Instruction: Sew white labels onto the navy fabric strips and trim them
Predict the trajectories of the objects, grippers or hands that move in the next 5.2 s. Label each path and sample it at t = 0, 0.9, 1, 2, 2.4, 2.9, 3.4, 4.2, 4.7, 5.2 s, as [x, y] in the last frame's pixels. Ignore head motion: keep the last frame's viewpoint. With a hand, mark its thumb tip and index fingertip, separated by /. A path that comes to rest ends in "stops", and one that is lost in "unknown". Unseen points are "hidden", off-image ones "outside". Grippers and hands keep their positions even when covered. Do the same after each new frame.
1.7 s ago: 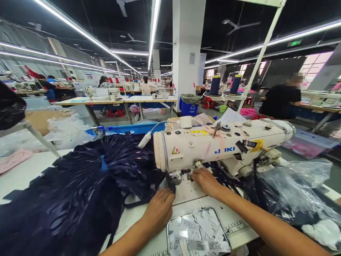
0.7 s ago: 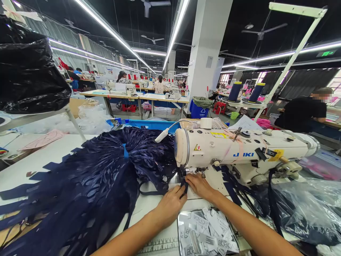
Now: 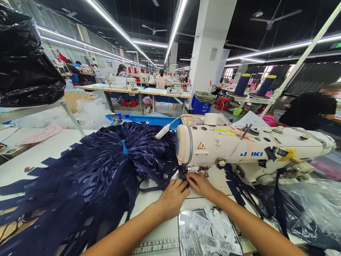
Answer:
left hand: [181, 199]/[187, 195] [179, 198]/[188, 191] [179, 198]/[188, 191] [183, 189]/[189, 185] [184, 187]/[190, 183] [179, 180]/[184, 181] [178, 185]/[186, 182] [174, 184]/[184, 181] [173, 178]/[182, 177] [174, 177]/[176, 172]
right hand: [189, 179]/[186, 182] [193, 184]/[186, 181] [193, 184]/[185, 180] [196, 179]/[185, 174] [193, 176]/[185, 173] [189, 182]/[184, 178] [191, 180]/[185, 179] [190, 182]/[185, 178] [189, 180]/[184, 174] [189, 172]/[187, 176]

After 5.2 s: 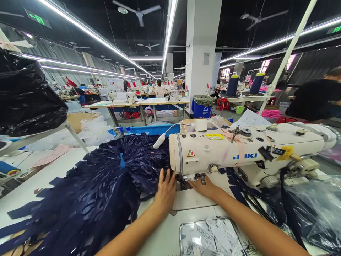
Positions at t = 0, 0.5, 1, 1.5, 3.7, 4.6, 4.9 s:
navy fabric strip: hidden hidden hidden hidden hidden [131, 216] [140, 201]
left hand: [174, 187]/[176, 182] [173, 182]/[179, 182] [173, 180]/[179, 180] [174, 178]/[180, 177] [168, 196]/[170, 192] [155, 244]/[143, 255] [170, 218]/[165, 219]
right hand: [189, 181]/[188, 184] [190, 183]/[188, 186] [192, 186]/[186, 184] [192, 184]/[185, 183] [190, 189]/[190, 184] [148, 185]/[151, 175] [148, 173]/[146, 167]

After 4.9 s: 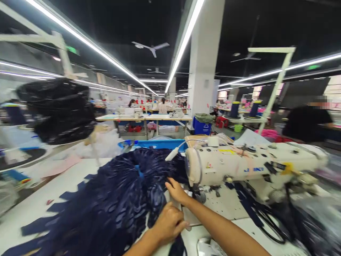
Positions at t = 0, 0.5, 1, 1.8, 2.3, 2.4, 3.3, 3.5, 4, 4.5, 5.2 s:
navy fabric strip: [160, 210] [169, 226] [183, 250] [199, 244] outside [196, 255] [184, 209] [198, 203] [202, 208] stops
small navy fabric tab: hidden hidden hidden [217, 199] [216, 194] [216, 193] [214, 203] [215, 197] [207, 199] hidden hidden
right hand: [164, 183]/[161, 178] [228, 196]/[227, 199] unknown

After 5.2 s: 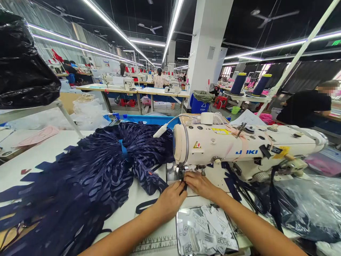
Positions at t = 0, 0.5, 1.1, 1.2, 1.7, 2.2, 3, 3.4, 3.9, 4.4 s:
navy fabric strip: [183, 183] [183, 177] [183, 175] [184, 175] [182, 174] stops
left hand: [181, 197]/[185, 194] [181, 193]/[185, 186] [183, 187]/[186, 182] [183, 186]/[186, 181] [177, 186]/[185, 184] [175, 181]/[182, 179] [172, 184]/[181, 180] [170, 182]/[181, 179] [168, 176]/[180, 174] [170, 175]/[174, 172]
right hand: [187, 182]/[184, 184] [194, 179]/[182, 176] [195, 178]/[183, 174] [195, 178]/[183, 174] [191, 177]/[184, 173] [188, 180]/[181, 178] [188, 181]/[182, 179] [187, 181]/[182, 178] [186, 178]/[184, 174] unknown

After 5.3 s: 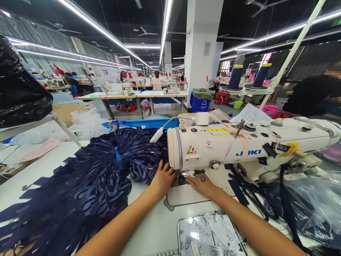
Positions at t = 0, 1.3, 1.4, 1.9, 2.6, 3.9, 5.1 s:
black scissors: [251, 196] [251, 196] [251, 196] [251, 196] [250, 195] [183, 202] outside
navy fabric strip: [181, 179] hidden hidden [163, 173] [155, 199] [145, 193] [103, 246]
left hand: [170, 178]/[177, 175] [159, 158]/[165, 155] unknown
right hand: [188, 181]/[188, 180] [193, 174]/[191, 177] [192, 174]/[191, 176] unknown

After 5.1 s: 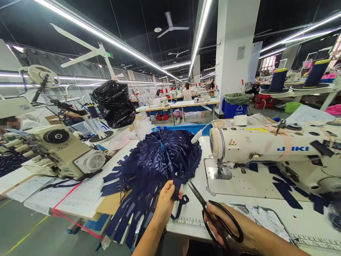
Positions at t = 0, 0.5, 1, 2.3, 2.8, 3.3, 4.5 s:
black scissors: [212, 212] [205, 196] [204, 192] hidden [273, 187] stops
navy fabric strip: [176, 188] [178, 184] [180, 185] [178, 184] [179, 183] [185, 187] [208, 195]
left hand: [177, 185]/[178, 187] [178, 182]/[179, 184] [180, 182]/[182, 184] [178, 181]/[180, 182] [180, 181]/[180, 182] [186, 183]/[185, 185] [204, 202]/[211, 204]
right hand: [205, 201]/[205, 222] [198, 194]/[203, 209] [201, 194]/[204, 209] unknown

